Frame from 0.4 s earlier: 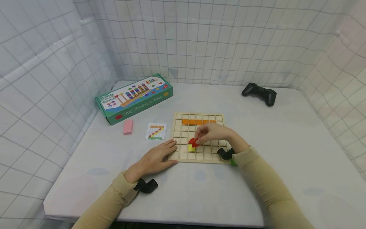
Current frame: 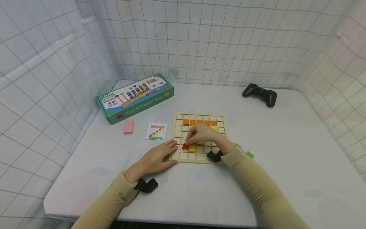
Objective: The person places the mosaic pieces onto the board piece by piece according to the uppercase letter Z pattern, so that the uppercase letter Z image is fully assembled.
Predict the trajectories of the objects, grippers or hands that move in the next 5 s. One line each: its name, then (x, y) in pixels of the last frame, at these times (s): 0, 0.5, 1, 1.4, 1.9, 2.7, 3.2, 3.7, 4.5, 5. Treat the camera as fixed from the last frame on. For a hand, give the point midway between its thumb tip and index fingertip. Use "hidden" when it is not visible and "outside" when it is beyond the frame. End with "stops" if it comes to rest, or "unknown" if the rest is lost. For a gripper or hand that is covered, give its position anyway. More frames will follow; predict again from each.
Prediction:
green square tile: (237, 146) (237, 146) (237, 146) (237, 146) (237, 146) (237, 146) (236, 147) (236, 147) (236, 148) (218, 144)
right hand: (181, 143) (180, 145) (197, 130) (222, 128) (231, 135) (230, 141) (229, 143) (229, 145) (230, 147) (214, 144)

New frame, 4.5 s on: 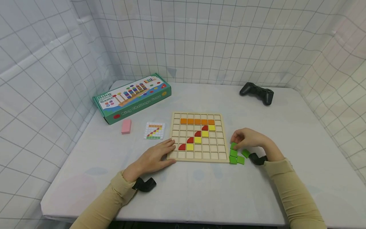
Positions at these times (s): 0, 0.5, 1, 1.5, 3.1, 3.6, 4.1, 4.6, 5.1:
green square tile: (233, 146) (216, 143) (185, 153) (181, 155) stops
right hand: (227, 146) (211, 143) (181, 150) (176, 152) (225, 153) (226, 158) (226, 160) (227, 160) (224, 155)

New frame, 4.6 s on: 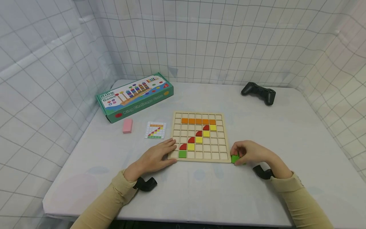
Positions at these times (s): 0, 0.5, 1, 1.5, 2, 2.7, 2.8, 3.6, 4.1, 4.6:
green square tile: (235, 159) (232, 154) (201, 153) (191, 154) stops
right hand: (228, 160) (226, 155) (196, 151) (185, 151) (188, 150) (219, 143) (221, 143) (227, 146) (228, 151) (228, 152)

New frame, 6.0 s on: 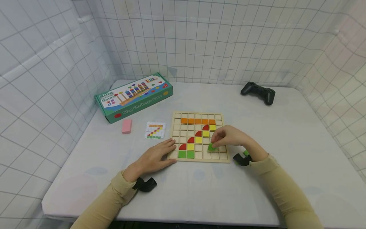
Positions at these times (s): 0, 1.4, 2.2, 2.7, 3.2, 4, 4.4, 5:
green square tile: (212, 148) (199, 155) stops
green square tile: (242, 161) (242, 161) (242, 161) (242, 161) (239, 160) (239, 159) (240, 156) (229, 145)
right hand: (207, 145) (215, 146) (232, 152) (233, 153) (233, 157) (233, 160) (233, 157) (225, 146)

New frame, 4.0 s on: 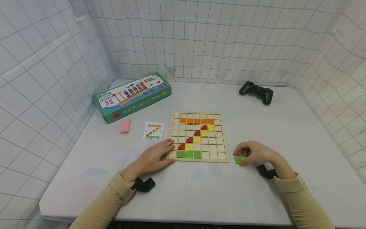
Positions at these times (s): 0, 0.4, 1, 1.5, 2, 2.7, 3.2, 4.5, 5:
green square tile: (238, 159) (238, 155) (228, 145) (212, 148) (206, 154) stops
right hand: (232, 160) (232, 157) (223, 145) (207, 146) (202, 151) (216, 144) (233, 145) (237, 149) (238, 151)

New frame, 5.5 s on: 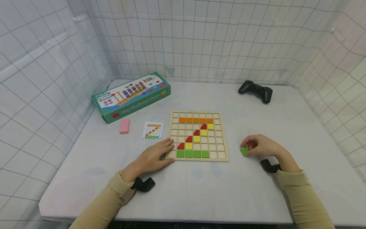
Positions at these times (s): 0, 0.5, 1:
green square tile: (244, 151) (239, 151) (221, 151)
right hand: (237, 151) (232, 152) (217, 150)

